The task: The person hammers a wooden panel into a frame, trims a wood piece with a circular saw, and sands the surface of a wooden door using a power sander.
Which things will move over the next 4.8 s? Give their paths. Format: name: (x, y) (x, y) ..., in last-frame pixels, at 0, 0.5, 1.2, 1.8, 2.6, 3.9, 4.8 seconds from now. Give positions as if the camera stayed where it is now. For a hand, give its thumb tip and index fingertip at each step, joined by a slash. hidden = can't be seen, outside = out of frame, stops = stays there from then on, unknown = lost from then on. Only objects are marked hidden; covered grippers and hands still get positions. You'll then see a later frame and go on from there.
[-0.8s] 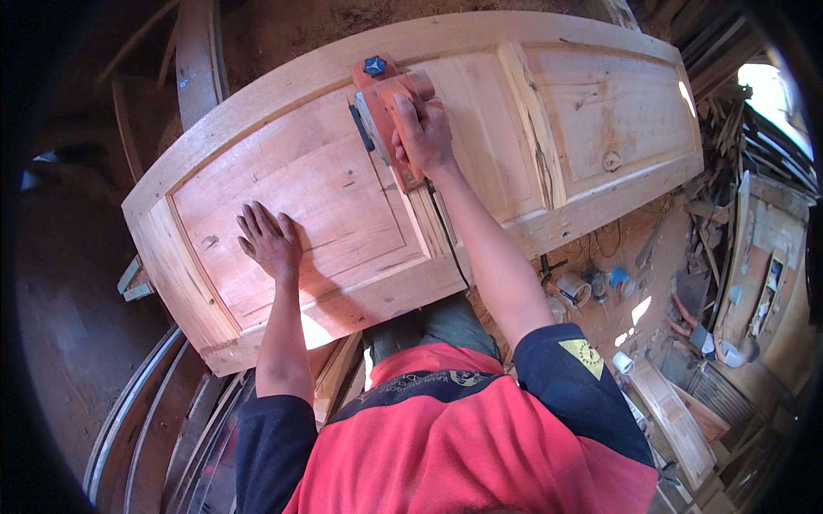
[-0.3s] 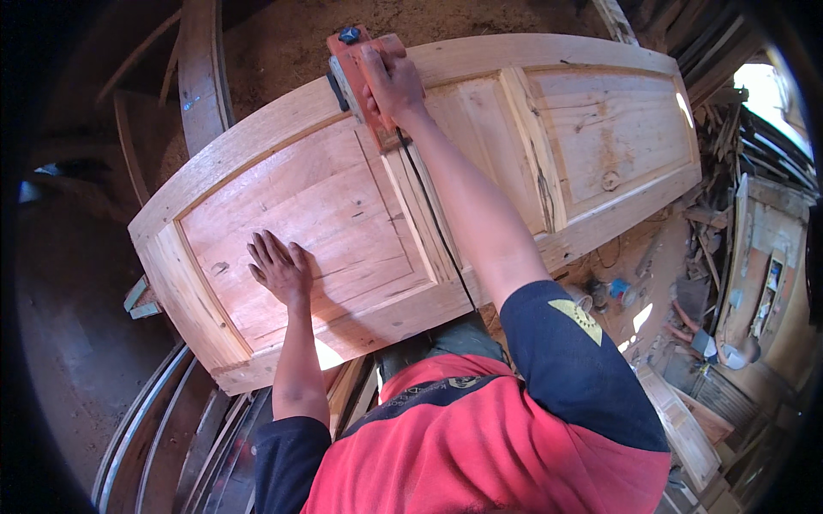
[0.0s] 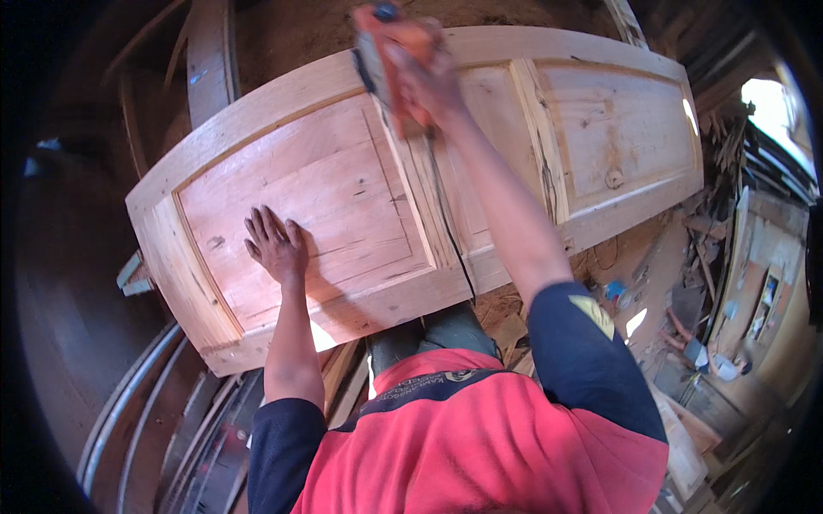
orange electric hand planer: (396, 67) (536, 304) (536, 317) (541, 305) (531, 301) (512, 377) outside
paneled wooden door: (418, 186) (418, 186) (338, 215) (367, 191) (417, 154) (497, 97) hidden
left hand: (282, 227)/(255, 214) (280, 220)/(254, 208) (199, 355)/(204, 353) unknown
right hand: (387, 55)/(386, 58) (560, 292)/(556, 297) (581, 306)/(566, 302) (579, 302)/(568, 300) (565, 310)/(559, 295) (554, 406)/(539, 377) outside

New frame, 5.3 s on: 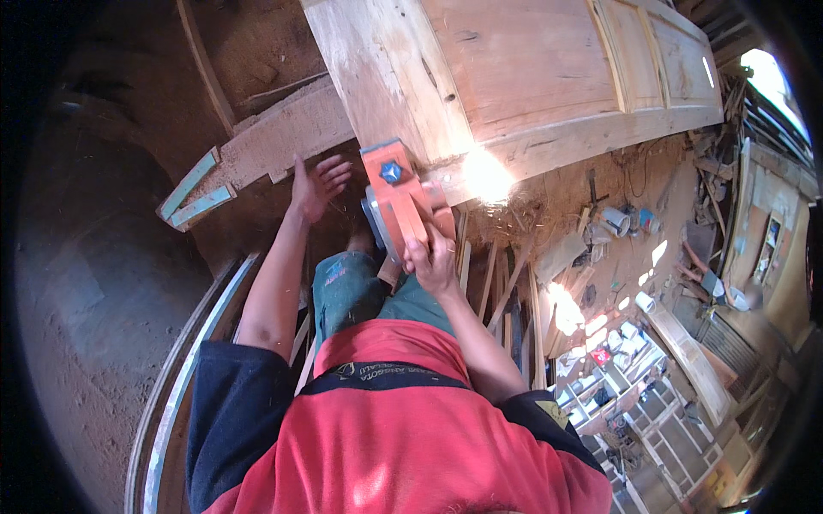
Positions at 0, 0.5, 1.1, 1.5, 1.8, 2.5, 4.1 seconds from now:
orange electric hand planer: (403, 199) (419, 247) (429, 229) (409, 160) (421, 235) (440, 226) (473, 186)
left hand: (297, 154)/(343, 159) (289, 251)/(311, 264) (298, 245)/(315, 253) (298, 241)/(314, 250) (300, 236)/(315, 245) (301, 233)/(319, 245) (314, 231)/(327, 243)
right hand: (409, 237)/(409, 236) (425, 287)/(424, 276) (440, 265)/(433, 255) (416, 192)/(412, 194) (428, 273)/(426, 262) (449, 262)/(443, 256) (481, 225)/(474, 225)

